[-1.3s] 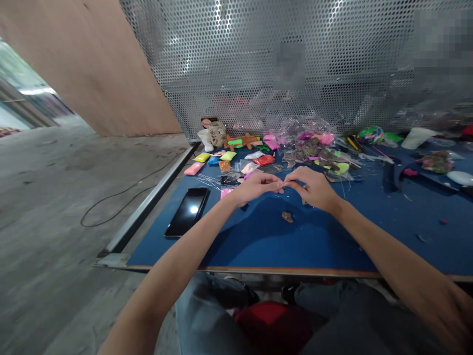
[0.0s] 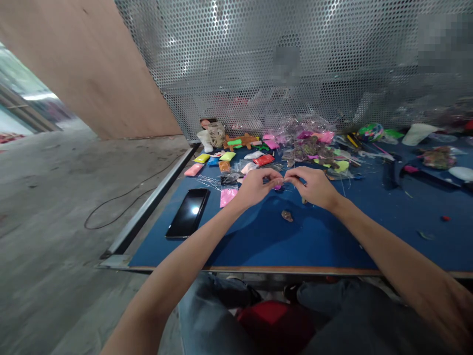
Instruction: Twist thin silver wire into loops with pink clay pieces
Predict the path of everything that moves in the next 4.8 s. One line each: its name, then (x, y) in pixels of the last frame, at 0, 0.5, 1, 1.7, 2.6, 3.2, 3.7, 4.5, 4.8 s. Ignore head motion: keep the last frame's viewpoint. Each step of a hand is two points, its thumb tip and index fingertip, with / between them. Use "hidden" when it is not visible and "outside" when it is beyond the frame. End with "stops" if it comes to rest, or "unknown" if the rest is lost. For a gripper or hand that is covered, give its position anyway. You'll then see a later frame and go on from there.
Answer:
thin silver wire: (281, 191) (278, 195) (280, 190) (281, 197) (278, 198) (275, 195) (269, 196) (270, 197) (268, 192)
left hand: (285, 180)/(282, 184) (283, 176)/(282, 177) (282, 179)/(284, 184) (285, 189)/(283, 194) (285, 195)/(282, 195) (279, 181)/(280, 184) (273, 182)/(277, 182) (272, 184)/(277, 184) (271, 186)/(274, 186)
right hand: (287, 180)/(284, 181) (286, 176)/(286, 180) (289, 176)/(286, 179) (286, 184)/(284, 186) (284, 188)/(283, 191) (286, 180)/(283, 179) (278, 187)/(278, 183) (280, 186)/(280, 185) (278, 189)/(278, 189)

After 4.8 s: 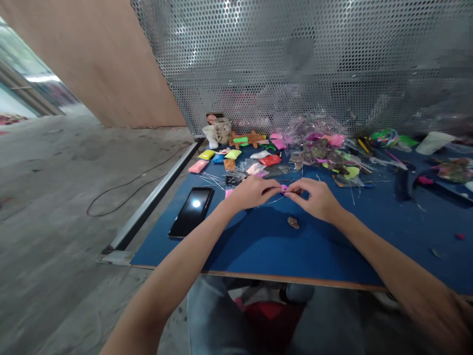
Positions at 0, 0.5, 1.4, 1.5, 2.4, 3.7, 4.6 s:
thin silver wire: (276, 196) (282, 192) (290, 180) (288, 179) (292, 177) (294, 188) (292, 184)
left hand: (280, 190)/(282, 190) (279, 191)/(279, 192) (280, 172)/(283, 197) (282, 176)/(282, 196) (299, 193)/(291, 190) (298, 197)/(295, 197) (291, 187)/(290, 188)
right hand: (287, 194)/(287, 194) (288, 188)/(286, 196) (301, 200)/(295, 203) (302, 201)/(297, 203) (296, 186)/(294, 185) (297, 191)/(299, 189) (294, 185)/(295, 188)

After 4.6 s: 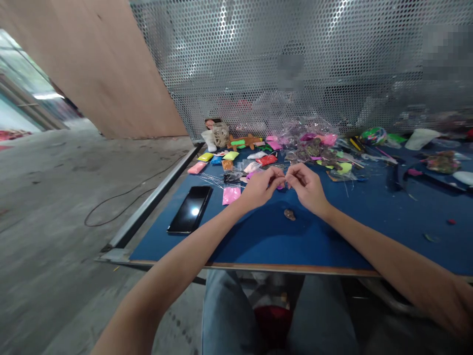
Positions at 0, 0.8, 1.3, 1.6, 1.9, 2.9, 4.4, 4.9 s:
thin silver wire: (285, 176) (294, 169) (281, 173) (287, 174) (290, 178) (285, 187) stops
left hand: (284, 179)/(284, 181) (283, 173)/(280, 180) (286, 185)/(284, 191) (282, 177)/(277, 185) (287, 184)/(286, 173) (284, 181)/(285, 179) (285, 184)/(285, 182) (285, 183)/(289, 183)
right hand: (287, 176)/(288, 179) (303, 161)/(306, 155) (293, 185)/(285, 185) (297, 181)/(292, 179) (298, 177)/(294, 177) (290, 184)/(286, 183) (291, 184)/(287, 189) (290, 182)/(290, 188)

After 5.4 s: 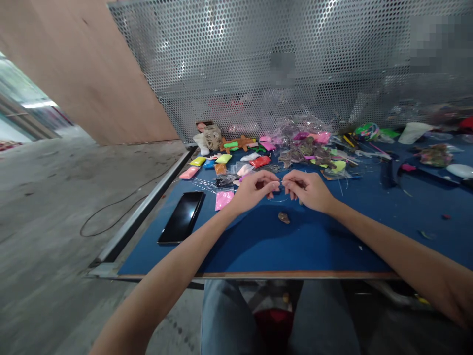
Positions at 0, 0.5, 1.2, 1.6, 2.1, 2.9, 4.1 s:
thin silver wire: (281, 191) (282, 194) (282, 196) (280, 198) (277, 196) (278, 197) (272, 200)
left hand: (280, 184)/(279, 184) (283, 192)/(279, 195) (280, 187)/(277, 193) (282, 191)/(276, 196) (281, 194)/(276, 196) (277, 188)/(275, 190) (273, 193)/(271, 196)
right hand: (284, 184)/(283, 187) (287, 188)/(280, 188) (288, 188)/(279, 189) (286, 190)/(281, 190) (284, 188)/(278, 191) (280, 185)/(275, 187) (280, 193)/(276, 194)

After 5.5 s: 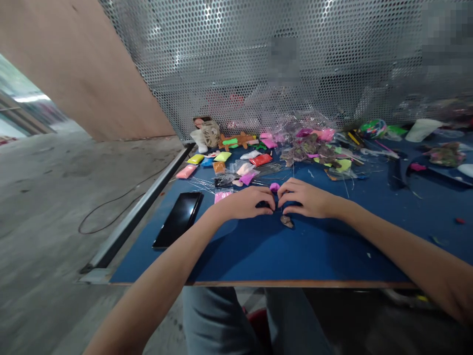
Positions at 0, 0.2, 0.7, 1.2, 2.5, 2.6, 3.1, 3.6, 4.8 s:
thin silver wire: (276, 205) (276, 205) (279, 202) (283, 204) (282, 196) (282, 197) (284, 195) (282, 199) (274, 170)
left hand: (272, 212)/(275, 213) (273, 211)/(276, 213) (278, 206)/(276, 205) (281, 206)/(281, 202) (279, 192)/(281, 193) (278, 190)/(281, 193) (283, 185)/(279, 186) (278, 186)/(280, 184) (260, 172)/(260, 176)
right hand: (285, 212)/(279, 209) (282, 210)/(279, 210) (285, 204)/(282, 206) (287, 208)/(282, 206) (289, 186)/(286, 188) (289, 183)/(285, 187) (288, 182)/(283, 184) (285, 186)/(281, 186) (292, 177)/(289, 174)

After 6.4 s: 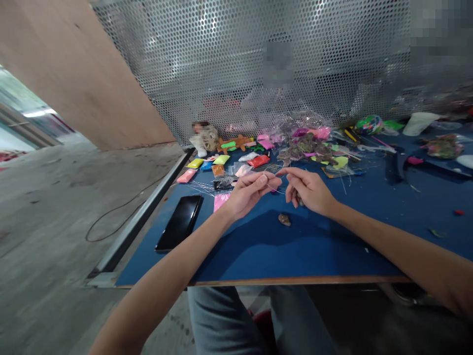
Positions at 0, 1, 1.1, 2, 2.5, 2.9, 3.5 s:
thin silver wire: (272, 171) (274, 170) (273, 171) (276, 191) (274, 184) (273, 179) (275, 174)
left hand: (266, 179)/(274, 177) (273, 184)/(278, 179) (272, 183)/(275, 183) (279, 206)/(279, 204) (276, 202)/(275, 200) (274, 197)/(274, 197) (275, 193)/(275, 192)
right hand: (287, 176)/(275, 173) (288, 177)/(280, 172) (287, 178)/(278, 172) (281, 202)/(277, 203) (282, 199)/(276, 201) (282, 197)/(277, 198) (282, 194)/(281, 194)

